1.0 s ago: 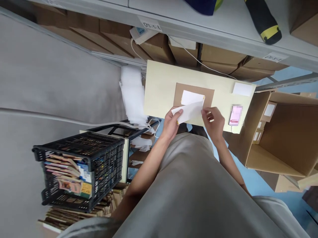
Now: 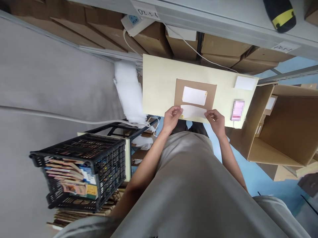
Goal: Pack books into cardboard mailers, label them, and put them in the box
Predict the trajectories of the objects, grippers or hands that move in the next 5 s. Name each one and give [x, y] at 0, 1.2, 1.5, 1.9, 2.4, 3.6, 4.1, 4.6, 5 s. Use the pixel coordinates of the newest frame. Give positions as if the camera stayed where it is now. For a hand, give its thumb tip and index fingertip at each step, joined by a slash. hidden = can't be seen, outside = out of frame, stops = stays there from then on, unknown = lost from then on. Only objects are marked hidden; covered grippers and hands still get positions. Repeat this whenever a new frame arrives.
white adhesive label: [193, 113] [195, 98] [194, 98] stops
left hand: [183, 109]/[180, 111] [185, 93]/[183, 94] [185, 93]/[183, 94] [184, 94]/[184, 95] [184, 94]/[184, 95] [182, 89]/[180, 86] [193, 100]/[192, 90] [192, 108]/[186, 96] [191, 108]/[189, 95]
right hand: [204, 113]/[205, 115] [205, 96]/[205, 100] [205, 97]/[206, 100] [205, 96]/[206, 99] [205, 97]/[205, 99] [208, 93]/[208, 94] [198, 100]/[199, 90] [201, 99]/[201, 89] [200, 100]/[202, 90]

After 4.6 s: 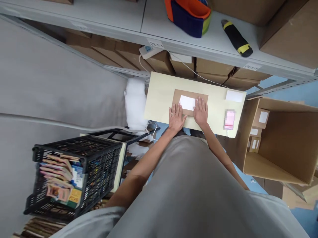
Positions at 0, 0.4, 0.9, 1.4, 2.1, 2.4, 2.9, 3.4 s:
white adhesive label: [187, 102] [187, 102] [187, 102] [187, 102] [187, 102] [187, 102] [192, 98] hidden
brown cardboard mailer: [190, 103] [190, 103] [190, 103] [190, 103] [190, 103] [190, 103] [191, 102] [185, 111]
left hand: [186, 115]/[182, 104] [186, 114]/[185, 103] [184, 116]/[185, 105] [188, 111]/[192, 102] [180, 115]/[184, 105] [181, 117]/[186, 105] [177, 112]/[175, 102] [172, 110]/[173, 105]
right hand: [195, 107]/[196, 99] [194, 108]/[196, 100] [195, 108]/[198, 100] [191, 107]/[194, 98] [195, 109]/[199, 101] [194, 111]/[198, 103] [206, 115]/[205, 113] [199, 116]/[203, 114]

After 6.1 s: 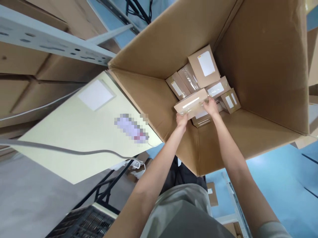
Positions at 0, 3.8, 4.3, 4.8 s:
brown cardboard mailer: [192, 104] [200, 116] [184, 133] [184, 133]
left hand: [187, 114]/[183, 111] [204, 125]/[201, 125] [193, 137]/[196, 132] outside
right hand: [202, 102]/[205, 96] [209, 119]/[210, 117] [196, 124]/[196, 120] outside

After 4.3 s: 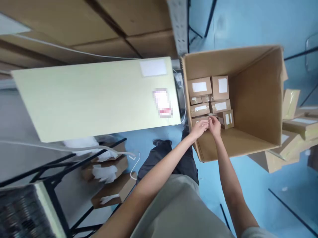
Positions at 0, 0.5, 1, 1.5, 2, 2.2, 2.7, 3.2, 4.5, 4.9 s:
left hand: [207, 125]/[209, 123] outside outside outside outside outside unknown
right hand: [208, 118]/[207, 118] [12, 196]/[54, 170] outside outside outside outside unknown

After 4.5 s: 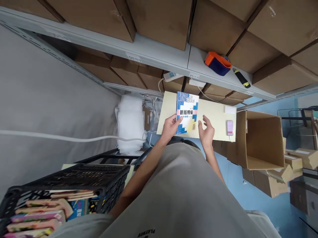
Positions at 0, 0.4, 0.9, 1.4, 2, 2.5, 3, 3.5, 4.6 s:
blue and white textbook: [187, 114] [193, 109] [194, 115] [202, 109] [200, 116] [196, 105] [188, 112] [186, 106] [192, 106]
left hand: [185, 117]/[185, 117] [187, 125]/[189, 117] [186, 116]/[187, 117] [206, 122]/[206, 119] [199, 117]/[195, 118] [198, 121]/[197, 117] [176, 114]/[179, 114] [183, 119]/[184, 115] [195, 119]/[193, 115]
right hand: [198, 120]/[200, 116] [188, 118]/[189, 118] [203, 115]/[200, 114] [202, 115]/[199, 113] [209, 116]/[203, 116] [191, 113]/[193, 110] [193, 113]/[192, 112] [181, 116]/[183, 112] [191, 117]/[194, 110]

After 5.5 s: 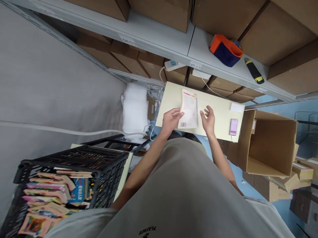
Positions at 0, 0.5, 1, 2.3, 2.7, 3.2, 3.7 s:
blue and white textbook: [189, 109] [189, 114] [193, 111] [191, 112] [188, 115] [205, 108] [204, 109]
left hand: [186, 113]/[185, 110] [179, 111]/[177, 105] [181, 112]/[181, 109] [180, 111]/[178, 113] [176, 109]/[177, 112] [201, 123]/[203, 118] [200, 121]/[202, 117]
right hand: [198, 111]/[202, 107] [194, 113]/[192, 113] [200, 114]/[196, 113] [201, 116]/[199, 120] [203, 113]/[197, 114] unknown

